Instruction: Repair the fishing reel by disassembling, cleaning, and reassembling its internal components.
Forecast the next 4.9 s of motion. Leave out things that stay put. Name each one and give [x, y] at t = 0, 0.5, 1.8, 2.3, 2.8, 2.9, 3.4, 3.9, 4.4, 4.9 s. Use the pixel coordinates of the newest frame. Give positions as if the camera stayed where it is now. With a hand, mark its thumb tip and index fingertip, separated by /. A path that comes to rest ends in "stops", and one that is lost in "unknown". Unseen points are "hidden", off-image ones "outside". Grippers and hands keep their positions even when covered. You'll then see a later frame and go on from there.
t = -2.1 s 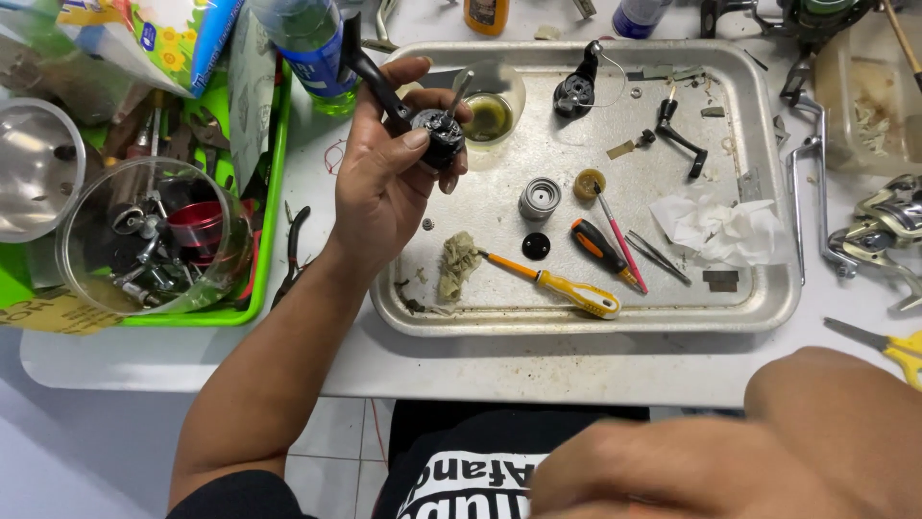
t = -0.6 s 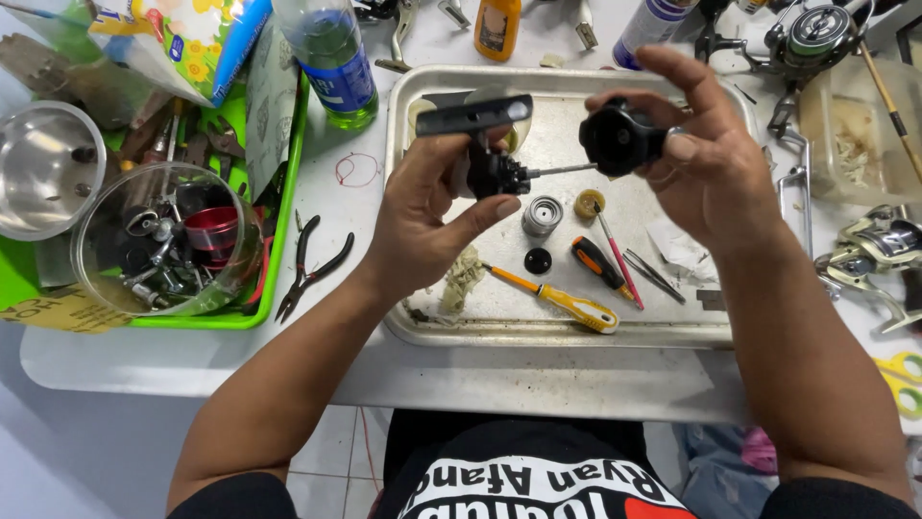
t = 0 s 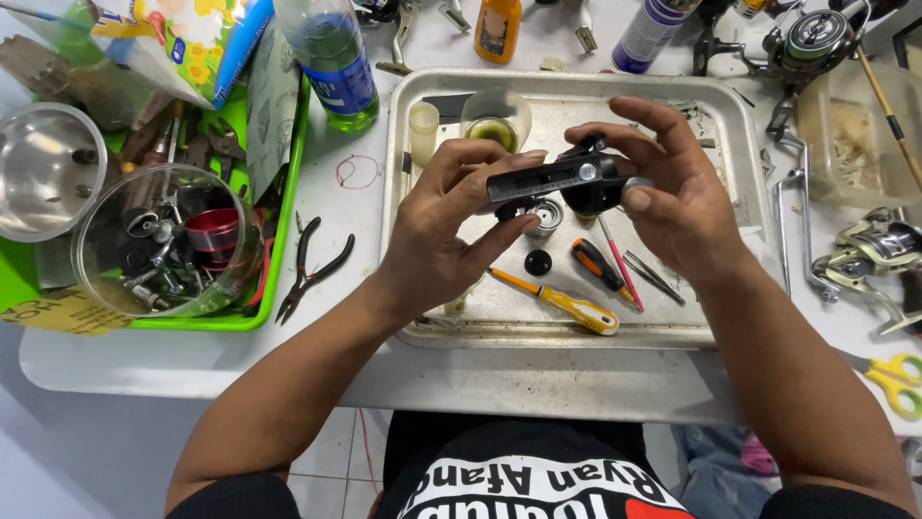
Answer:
black fishing reel body: [530, 196] [537, 205] [524, 226] [521, 233] [512, 242] [509, 240] [492, 216] [496, 219] [506, 236] [457, 164]
black reel rotor with bail wire: [592, 187] [566, 197] [563, 205] [557, 208] [557, 217] [555, 217] [537, 199] [541, 201] [543, 217] [502, 185]
left hand: [533, 216]/[527, 154] [538, 225]/[541, 170] [523, 231]/[542, 194] [518, 232]/[546, 209] [528, 250]/[528, 215] [531, 251]/[527, 225] [525, 234]/[507, 194] [522, 239]/[507, 198] [533, 255]/[525, 213] [466, 173]/[487, 150]
right hand: [630, 196]/[614, 107] [583, 218]/[565, 158] [574, 230]/[564, 217] [576, 204]/[569, 245] [573, 200]/[569, 253] [570, 198]/[575, 255] [577, 201]/[581, 202] [540, 234]/[559, 186] [554, 203]/[543, 230] [546, 238]/[553, 192]

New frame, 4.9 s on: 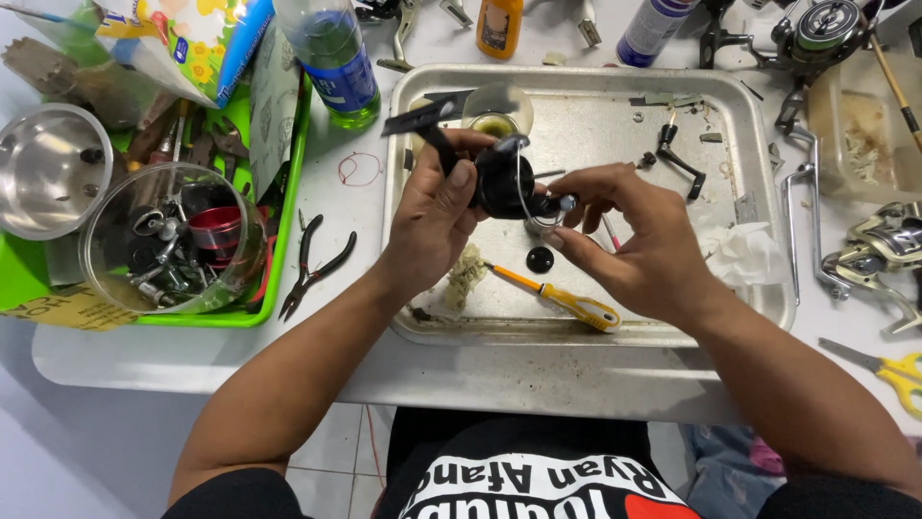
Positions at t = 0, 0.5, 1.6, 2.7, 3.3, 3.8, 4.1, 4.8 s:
black fishing reel body: [458, 161] [473, 165] [476, 173] [502, 188] [506, 187] [502, 181] [510, 191] [509, 203]
black reel rotor with bail wire: [504, 183] [505, 200] [519, 196] [538, 220] [543, 223] [533, 225] [542, 231] [547, 228]
left hand: [468, 170]/[490, 147] [464, 163]/[488, 165] [477, 175]/[492, 171] [502, 201]/[506, 190] [507, 198]/[511, 185] [500, 193]/[514, 177] [507, 202]/[510, 188] [552, 274]/[516, 191]
right hand: [550, 236]/[557, 189] [536, 245]/[552, 222] [515, 243]/[523, 237] [539, 261]/[561, 215] [547, 234]/[557, 234] [551, 239]/[561, 207] [548, 241]/[556, 220] [554, 212]/[534, 205]

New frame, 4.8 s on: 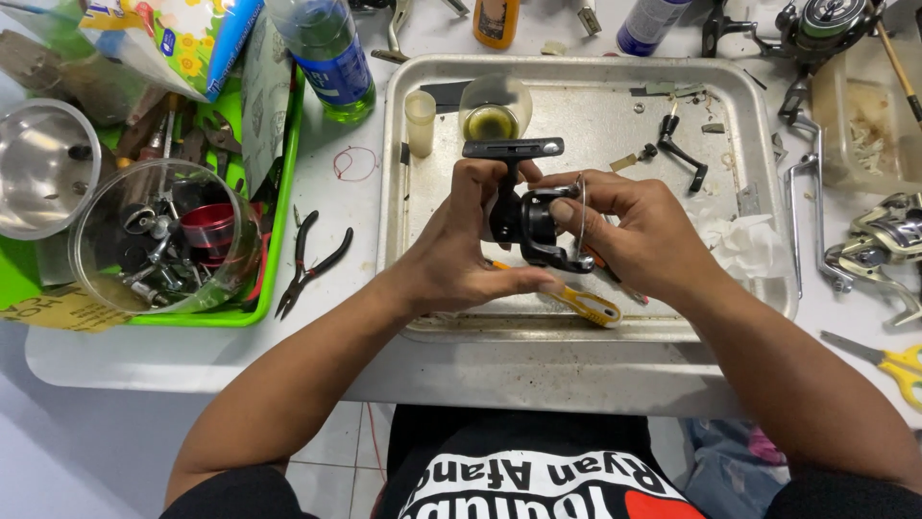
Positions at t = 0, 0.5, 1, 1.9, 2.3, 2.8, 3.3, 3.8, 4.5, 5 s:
black fishing reel body: [506, 199] [451, 146] [366, 101] [399, 133] [428, 149] [457, 172] [465, 179] [475, 185] stops
black reel rotor with bail wire: [545, 225] [496, 166] [416, 110] [447, 145] [474, 164] [496, 192] [500, 199] [508, 204] stops
small metal rotor nut: [638, 108] [638, 108] [638, 108] [622, 98] [615, 94] [545, 188] [538, 202] hidden hidden hidden
left hand: [550, 272]/[512, 187] [504, 185]/[465, 123] [408, 137]/[387, 85] [432, 176]/[418, 111] [460, 192]/[449, 133] [484, 215]/[479, 164] [492, 224]/[491, 171] [499, 228]/[500, 176] [503, 235]/[515, 180] [503, 231]/[515, 178]
right hand: [552, 208]/[531, 201] [670, 90]/[663, 116] [666, 106]/[679, 105] [647, 113]/[664, 112] [623, 102]/[636, 97] [539, 184]/[556, 174] [530, 206]/[542, 190] [534, 205]/[541, 195] [534, 211]/[543, 206] [533, 209]/[548, 202]

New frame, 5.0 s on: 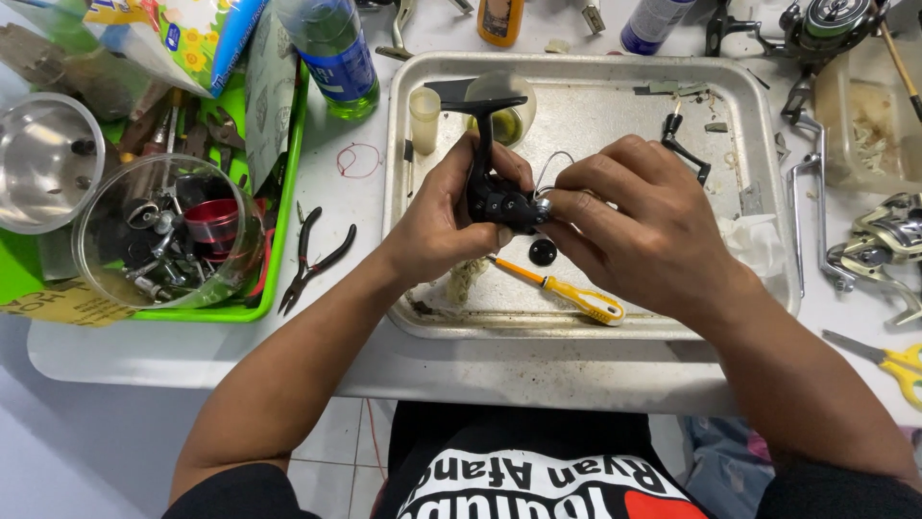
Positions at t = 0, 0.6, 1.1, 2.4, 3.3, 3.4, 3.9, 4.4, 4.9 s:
black fishing reel body: [481, 190] [478, 206] [476, 217] [479, 221] [478, 225] [478, 224] [476, 207] [489, 186] [496, 193]
black reel rotor with bail wire: [516, 208] [522, 224] [521, 231] [524, 234] [525, 239] [524, 240] [523, 228] [525, 216] [529, 219]
left hand: [504, 232]/[516, 179] [510, 247]/[512, 175] [511, 245]/[508, 189] [514, 249]/[511, 195] [512, 251]/[510, 202] [512, 252]/[509, 203] [510, 253]/[514, 181] [510, 230]/[522, 172] [517, 236]/[529, 182]
right hand: [534, 210]/[549, 203] [538, 222]/[552, 207] [539, 223]/[552, 208] [538, 223]/[551, 208] [544, 228]/[553, 215] [543, 230]/[554, 218] [547, 222]/[551, 224] [538, 235]/[549, 212] [539, 225]/[559, 217]

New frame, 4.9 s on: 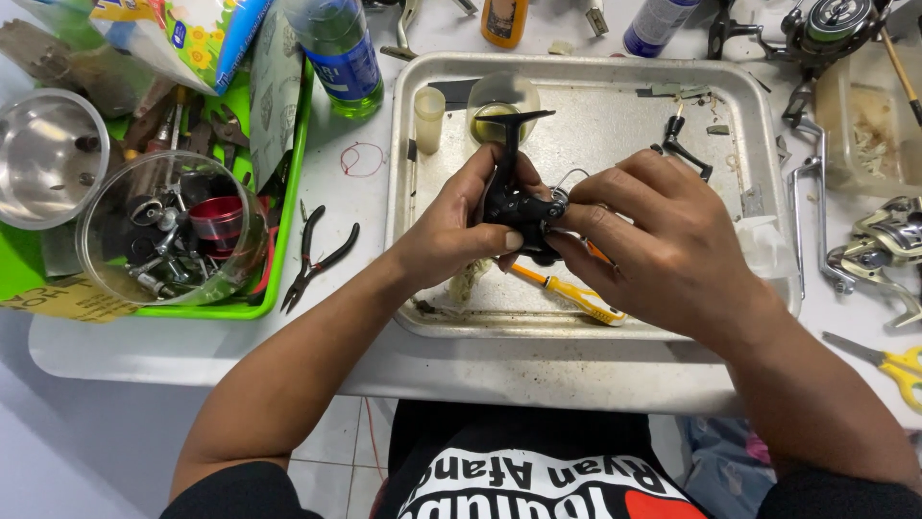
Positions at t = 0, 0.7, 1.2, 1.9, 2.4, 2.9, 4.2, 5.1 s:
left hand: [520, 238]/[531, 184] [525, 235]/[523, 181] [518, 231]/[523, 178] [519, 240]/[512, 188] [517, 238]/[520, 181] [518, 252]/[519, 191] [517, 246]/[509, 186] [515, 236]/[502, 182]

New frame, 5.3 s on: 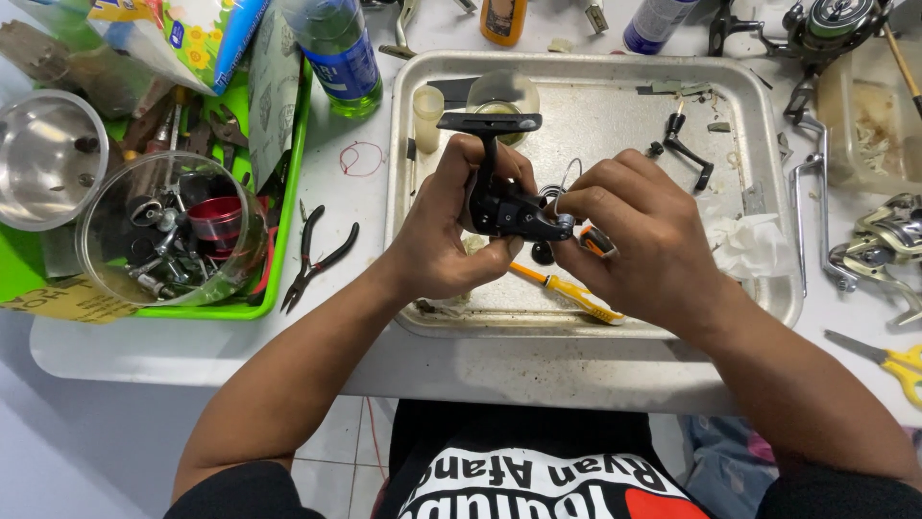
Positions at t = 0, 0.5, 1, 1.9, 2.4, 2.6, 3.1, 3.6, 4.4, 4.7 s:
black fishing reel body: [484, 200] [478, 186] [482, 185] [484, 182] [485, 183] [485, 182] [485, 182] [488, 184] [487, 198] [483, 201]
right hand: [550, 221]/[563, 212] [535, 230]/[558, 206] [533, 242]/[553, 201] [534, 240]/[556, 197] [537, 239]/[560, 198] [535, 239]/[545, 202] [533, 236]/[545, 200] [550, 226]/[557, 207] [549, 215]/[558, 199] [552, 215]/[563, 198]

